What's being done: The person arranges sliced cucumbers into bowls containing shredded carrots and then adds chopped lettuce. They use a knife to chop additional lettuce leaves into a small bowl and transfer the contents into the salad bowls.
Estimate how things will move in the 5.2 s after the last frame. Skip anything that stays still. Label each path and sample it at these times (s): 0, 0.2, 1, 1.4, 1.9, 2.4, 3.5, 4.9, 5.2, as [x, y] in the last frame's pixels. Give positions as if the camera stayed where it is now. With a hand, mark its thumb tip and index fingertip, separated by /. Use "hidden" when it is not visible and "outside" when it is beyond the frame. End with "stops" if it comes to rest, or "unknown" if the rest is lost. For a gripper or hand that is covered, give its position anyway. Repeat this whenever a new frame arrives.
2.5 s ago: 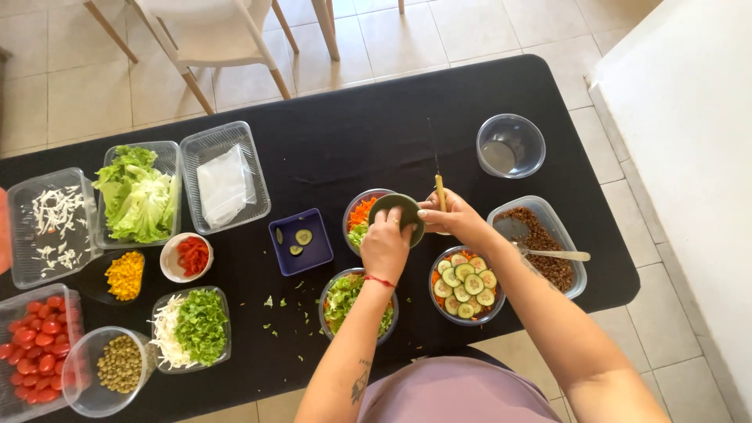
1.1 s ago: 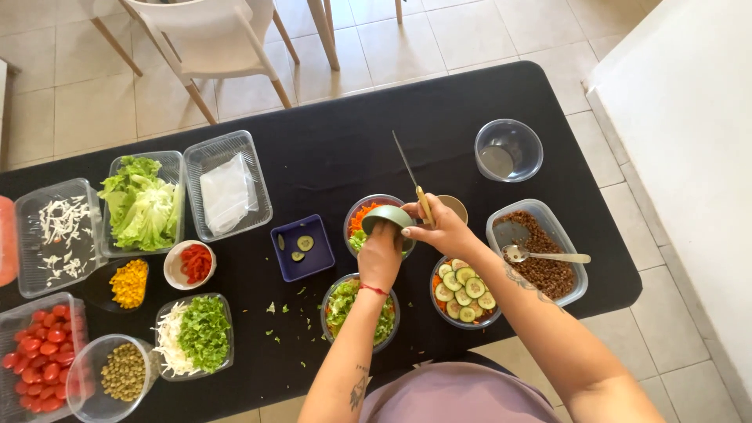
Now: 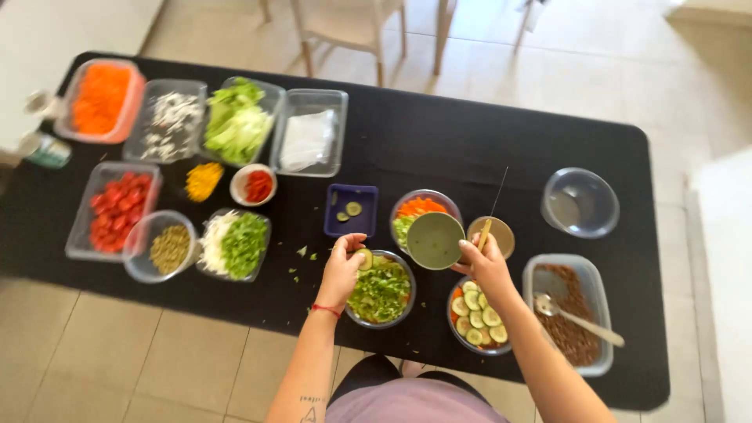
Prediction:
knife with wooden handle: [490, 216] [432, 214] [303, 244] [291, 245] [357, 195] [316, 240] [267, 208] [206, 76] [208, 72]
small green bowl: [436, 241] [389, 252] [291, 277] stops
cucumber slice: [364, 258] [335, 270] [226, 260] [284, 270] [328, 234] [371, 200] stops
bunch of lettuce leaves: [243, 129] [243, 129] [243, 129] [243, 129] [243, 129] [243, 129] [240, 123] [191, 101] [178, 95]
left hand: [361, 257]/[363, 238] [327, 274]/[316, 251] [193, 257]/[192, 240] [244, 263]/[246, 246] [231, 215]/[236, 204] [234, 118]/[240, 113] [237, 132]/[233, 119] [201, 116]/[205, 97] [193, 121]/[199, 101]
right hand: [464, 241]/[474, 243] [415, 249]/[424, 248] [300, 270]/[312, 268] [259, 269]/[282, 259] [335, 216]/[349, 222] [286, 252]/[291, 267] [241, 219]/[245, 231] [186, 107]/[212, 82] [188, 98]/[203, 95]

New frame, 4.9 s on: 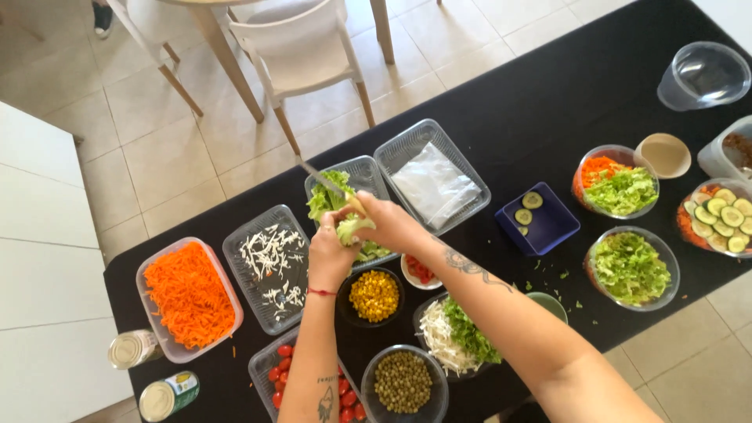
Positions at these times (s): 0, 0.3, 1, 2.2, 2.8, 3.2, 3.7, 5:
knife with wooden handle: [343, 194] [355, 188] [392, 218] [589, 312] [583, 299] [576, 327] [566, 344] [546, 335]
bunch of lettuce leaves: [351, 229] [343, 232] [342, 242] [522, 340] [526, 359] [541, 354] [551, 351] [542, 339]
left hand: [359, 238]/[344, 216] [366, 248]/[340, 225] [359, 225]/[341, 223] [533, 345]/[529, 339] [549, 358]/[529, 351] [552, 353]/[544, 348] [549, 336]/[542, 352] [548, 347]/[540, 347]
right hand: [348, 238]/[350, 196] [350, 229]/[368, 213] [358, 247]/[379, 238] [601, 332]/[589, 324] [582, 323]/[588, 315] [587, 340]/[579, 338] [577, 348]/[581, 359] [562, 367]/[562, 357]

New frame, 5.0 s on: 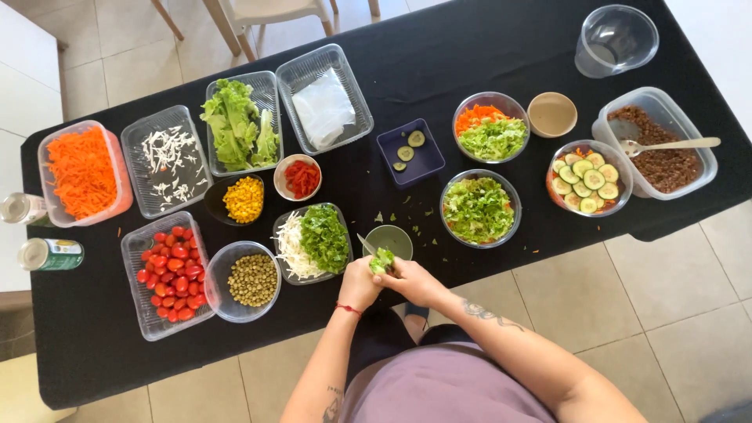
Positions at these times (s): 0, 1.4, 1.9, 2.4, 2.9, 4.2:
right hand: [375, 280]/[388, 278] [374, 264]/[387, 276] [379, 253]/[391, 281] [390, 248]/[397, 275] [379, 255]/[379, 270] [378, 257]/[385, 277]

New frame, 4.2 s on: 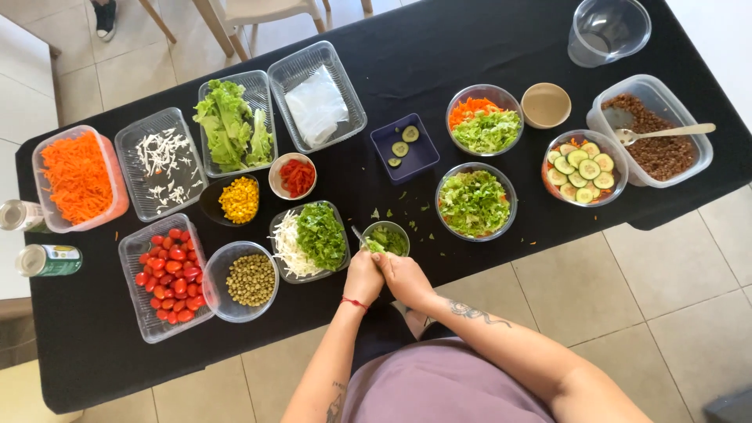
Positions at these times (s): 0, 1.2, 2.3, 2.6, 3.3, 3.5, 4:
knife with wooden handle: [365, 243] [372, 245] [379, 255] [368, 249] [367, 250] [373, 252] [390, 260]
bunch of lettuce leaves: [374, 248] [376, 253] [366, 264] [373, 259] [376, 260] [375, 258] [366, 263]
left hand: [383, 257]/[379, 260] [383, 260]/[374, 260] [379, 269]/[372, 268] [384, 269]/[374, 263] [378, 255]/[367, 252] [369, 261]/[366, 250] [379, 258]/[369, 261]
right hand: [374, 253]/[382, 272] [373, 260]/[387, 262] [369, 275]/[392, 274] [368, 273]/[386, 267] [374, 249]/[387, 278] [375, 243]/[395, 270] [398, 221]/[388, 268]

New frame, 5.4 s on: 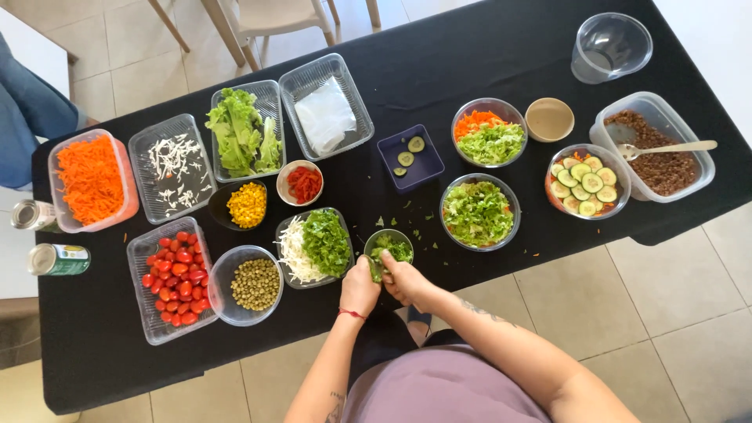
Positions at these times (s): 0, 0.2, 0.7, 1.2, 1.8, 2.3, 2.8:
knife with wooden handle: [383, 269] [393, 274] [380, 255] [373, 250] [375, 246] [377, 246] [374, 253]
bunch of lettuce leaves: [375, 270] [371, 272] [380, 265] [379, 262] [383, 262] [377, 262] [382, 257]
left hand: [376, 274]/[370, 267] [375, 278]/[372, 273] [383, 275]/[377, 268] [392, 277]/[388, 258] [376, 272]/[381, 266] [367, 266]/[376, 260] [383, 266]/[380, 268]
right hand: [382, 248]/[390, 279] [395, 235]/[390, 278] [378, 274]/[392, 270] [382, 261]/[384, 271] [383, 253]/[390, 282] [386, 246]/[392, 276] [381, 261]/[392, 282]

